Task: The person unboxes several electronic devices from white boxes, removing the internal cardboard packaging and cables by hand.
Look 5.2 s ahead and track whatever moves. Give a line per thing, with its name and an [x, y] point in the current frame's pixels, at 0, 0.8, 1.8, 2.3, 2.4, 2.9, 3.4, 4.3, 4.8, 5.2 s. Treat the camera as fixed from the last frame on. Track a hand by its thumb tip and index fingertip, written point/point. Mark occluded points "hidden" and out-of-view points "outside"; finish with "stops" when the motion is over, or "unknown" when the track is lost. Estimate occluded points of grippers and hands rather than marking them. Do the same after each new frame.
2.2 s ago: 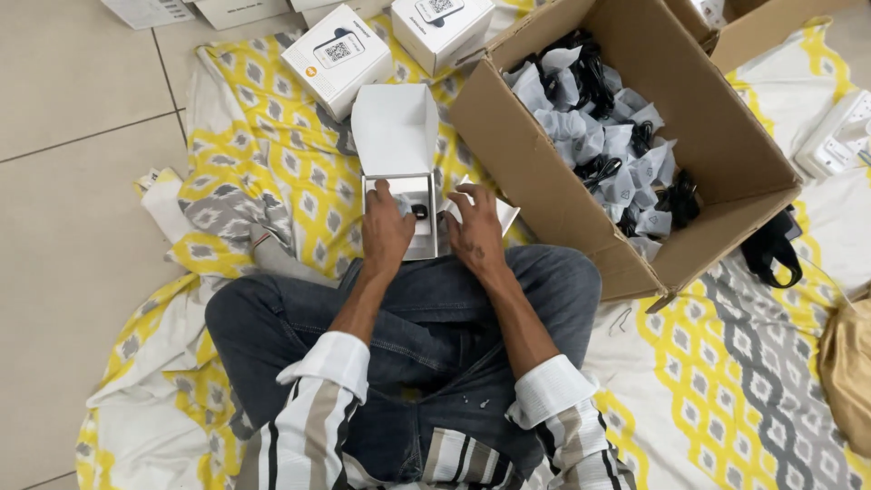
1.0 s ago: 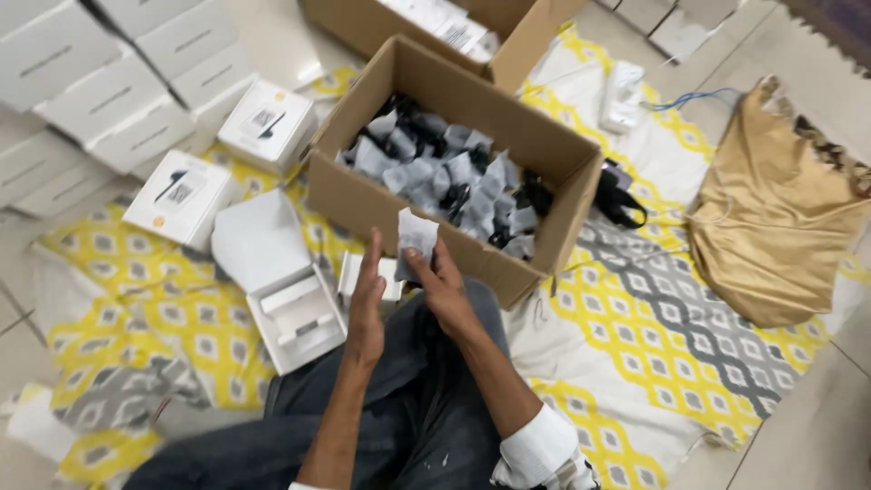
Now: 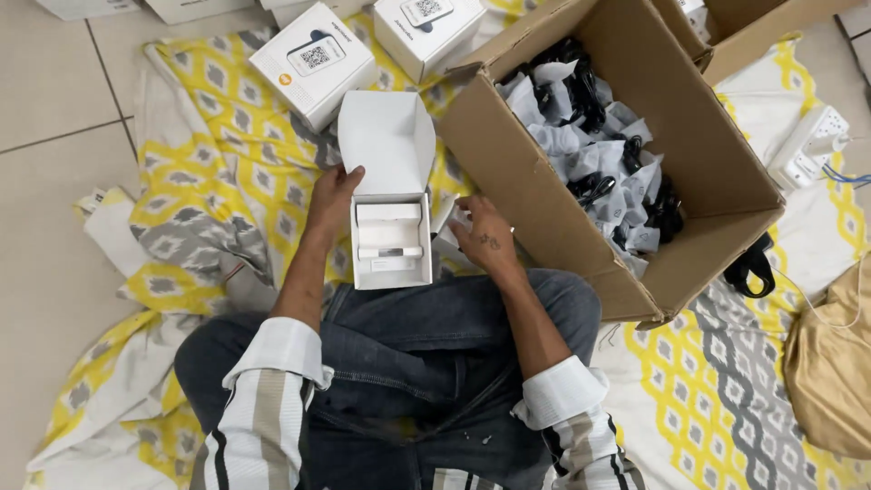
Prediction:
white product box: [391, 211] [347, 210] [327, 210] [333, 211] [330, 214] [333, 209] [334, 212] [318, 224] [305, 226] [335, 214]
white cardboard insert: [456, 229] [365, 241] [365, 245] [364, 232] [359, 232] [361, 228] [366, 231] [362, 234] [352, 234] [371, 236]
left hand: [358, 171]/[360, 174] [335, 258]/[326, 208] [351, 240]/[357, 213] [332, 237]/[344, 209] [333, 240]/[340, 209] [355, 241]/[335, 202] [352, 240]/[334, 198] [353, 233]/[337, 201] [346, 224]/[332, 197] [349, 229]/[344, 203]
right hand: [455, 221]/[462, 203] [395, 270]/[356, 206] [394, 280]/[373, 213] [385, 274]/[359, 204] [378, 270]/[352, 202] [376, 262]/[352, 201] [404, 254]/[413, 192] [407, 271]/[404, 201] [388, 265]/[389, 207] [407, 262]/[410, 207]

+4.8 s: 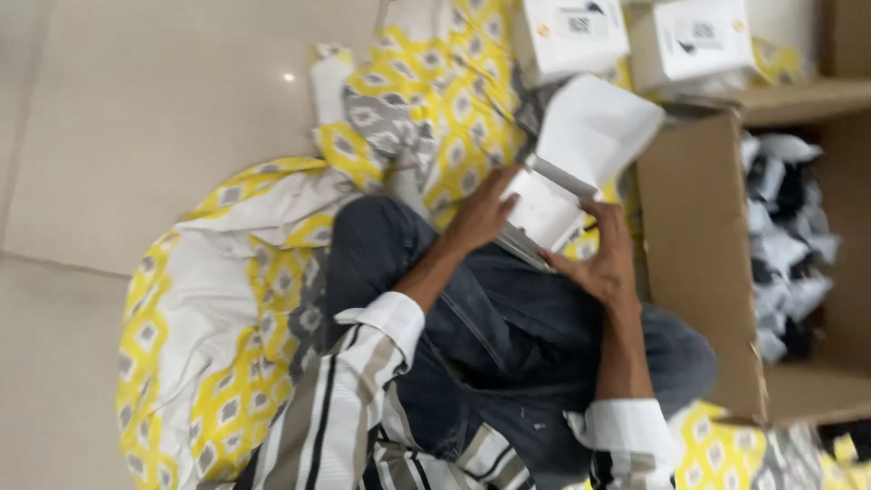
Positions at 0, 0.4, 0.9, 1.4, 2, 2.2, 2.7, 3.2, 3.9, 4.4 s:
white cardboard insert: [542, 211] [549, 222] [547, 214] [555, 204] [554, 202] [555, 200] [551, 200] [544, 199] [543, 196] [549, 216]
left hand: [519, 196]/[522, 166] [523, 203]/[532, 177] [518, 191]/[525, 170] [505, 221]/[529, 170] [502, 220]/[521, 168] [501, 218]/[522, 168] [503, 216]/[520, 169] [502, 222]/[513, 174] [499, 222]/[511, 172] [548, 122]/[552, 117]
right hand: [543, 254]/[581, 205] [556, 260]/[590, 214] [553, 250]/[591, 202] [563, 245]/[603, 200] [565, 243]/[597, 185] [566, 243]/[594, 187] [559, 247]/[583, 179] [554, 249]/[574, 179] [541, 215]/[545, 191] [686, 158]/[647, 173]

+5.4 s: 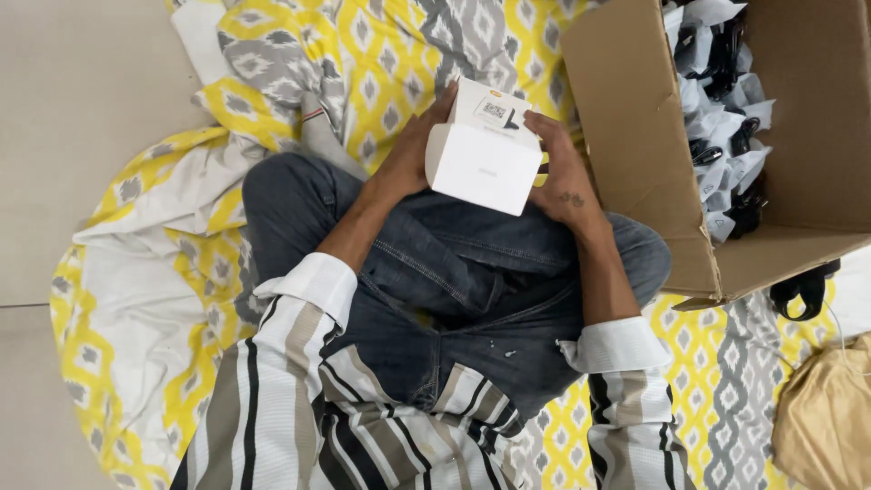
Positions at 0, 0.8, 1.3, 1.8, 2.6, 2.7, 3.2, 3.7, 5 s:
white product box: [486, 147] [461, 141] [465, 101] outside hidden hidden hidden hidden hidden
white product box: hidden hidden outside outside outside outside outside outside [479, 149]
left hand: [454, 157]/[448, 87] [450, 156]/[437, 102] [428, 147]/[420, 79] [292, 178]/[263, 145] [298, 202]/[278, 168] [285, 193]/[267, 156] [355, 135]/[357, 119] [434, 163]/[429, 138] [436, 142]/[434, 153]
right hand: [512, 184]/[527, 119] [494, 202]/[505, 122] [508, 105]/[503, 83] outside [238, 83]/[228, 47] [380, 100]/[380, 69] outside outside [522, 131]/[507, 145]

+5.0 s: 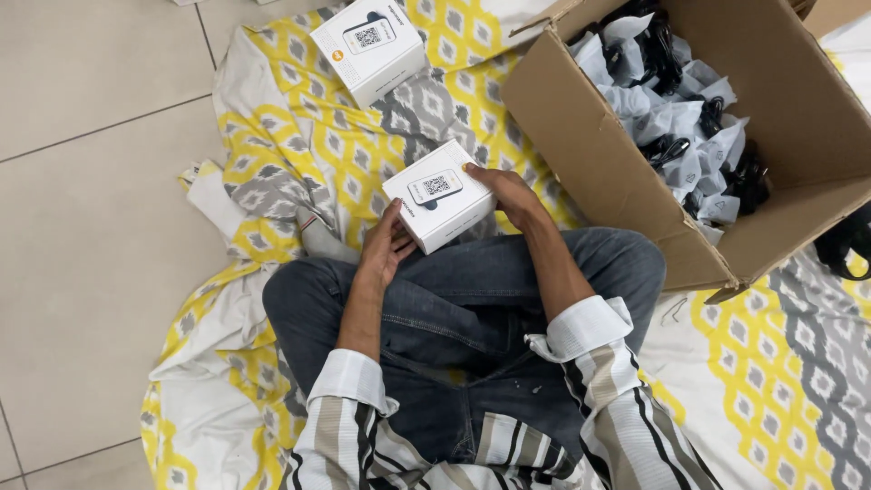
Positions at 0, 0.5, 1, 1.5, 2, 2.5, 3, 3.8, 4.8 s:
white product box: [438, 196] [438, 187] [448, 181] [448, 176] [434, 160] [436, 160] [432, 155] [439, 158] [439, 158]
white cardboard insert: hidden hidden hidden hidden [440, 171] [430, 178] [468, 141] [527, 176] [527, 176]
wrapped power adapter: hidden hidden hidden hidden hidden hidden [431, 177] [441, 176] [389, 190]
coiled black cable: hidden hidden hidden hidden hidden hidden [436, 179] [436, 179] [411, 190]
left hand: [395, 202]/[405, 210] [407, 209]/[409, 212] [428, 235]/[427, 211] [452, 237]/[442, 195] [448, 242]/[437, 213] [443, 241]/[430, 218] [417, 227]/[420, 213] [447, 182]/[434, 161] [415, 186]/[402, 177]
right hand: [470, 168]/[469, 182] [468, 154]/[466, 154] [453, 274]/[434, 202] [470, 211]/[474, 171] [468, 56]/[481, 30] [452, 207]/[443, 160] [478, 188]/[497, 126] [493, 178]/[490, 164] [419, 214]/[422, 186]

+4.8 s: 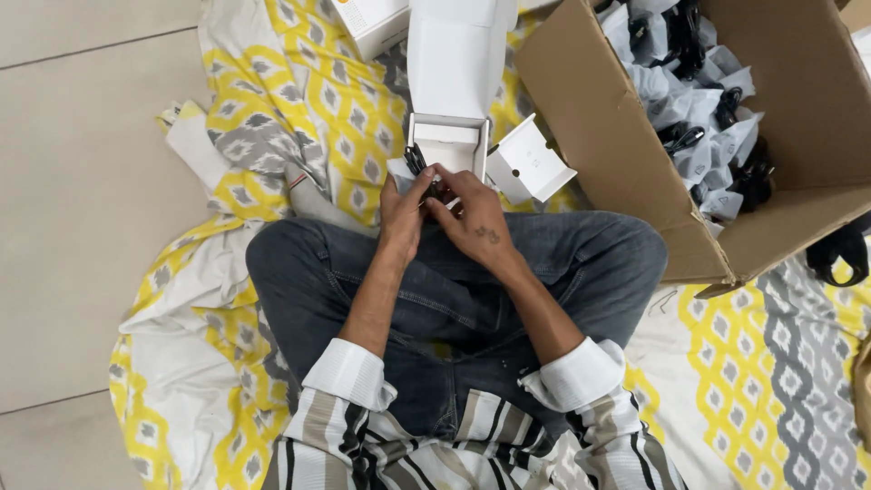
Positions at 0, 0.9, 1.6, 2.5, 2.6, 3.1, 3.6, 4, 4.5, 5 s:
white product box: [449, 125] [449, 125] [443, 167] [452, 169] [452, 170] [455, 168] [452, 178] stops
white cardboard insert: [529, 161] [529, 161] [542, 159] [448, 190] [447, 191] [449, 184] [451, 182] [445, 193] [445, 182] [449, 189]
coiled black cable: [423, 174] [681, 180] hidden hidden hidden hidden hidden hidden hidden hidden
left hand: [430, 172]/[416, 160] [636, 174]/[657, 132] [410, 207]/[398, 178] [414, 211]/[422, 157] [413, 210]/[422, 157] [426, 182]/[423, 155] [418, 175]/[421, 152] [423, 183]/[422, 159] [419, 184]/[410, 153] [418, 192]/[416, 152]
right hand: [433, 202]/[438, 173] [702, 185]/[762, 171] [516, 207]/[542, 143] [465, 229]/[431, 174] [463, 230]/[429, 173] [461, 224]/[443, 165] [470, 217]/[483, 168] [467, 223]/[474, 174] [462, 217]/[467, 175] [461, 222]/[469, 164]

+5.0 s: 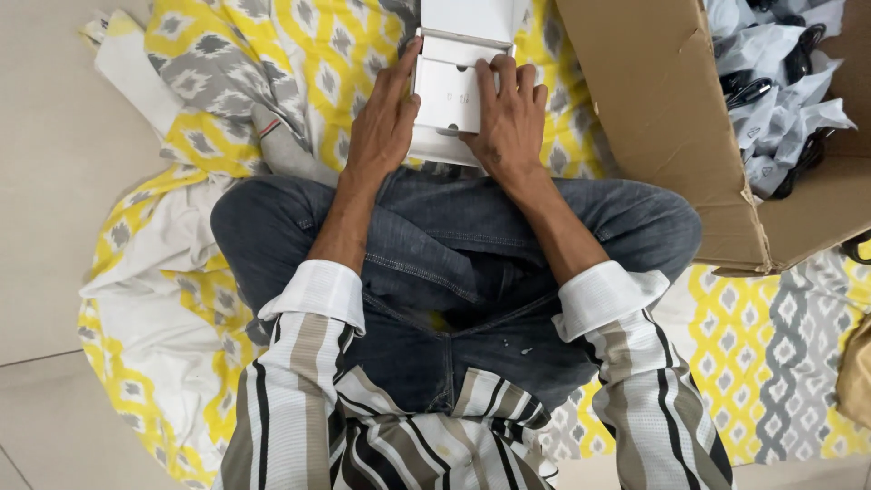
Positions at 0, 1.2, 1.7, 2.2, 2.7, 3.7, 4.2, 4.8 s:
white product box: [459, 84] [455, 80] [449, 85] [461, 84] [455, 82] [455, 86] [458, 98] [463, 115]
white cardboard insert: [455, 97] [451, 80] [442, 63] [462, 67] [454, 67] [455, 86] hidden hidden
left hand: [415, 99]/[413, 41] [414, 89]/[415, 46] [422, 90]/[403, 41] [427, 87]/[427, 45] [421, 82]/[410, 35] [415, 121]/[398, 51] unknown
right hand: [466, 138]/[483, 61] [468, 128]/[460, 47] [443, 113]/[453, 33] [466, 98]/[497, 40] [506, 46]/[518, 41] outside/[544, 13] [509, 145]/[526, 54] [490, 160]/[519, 73]

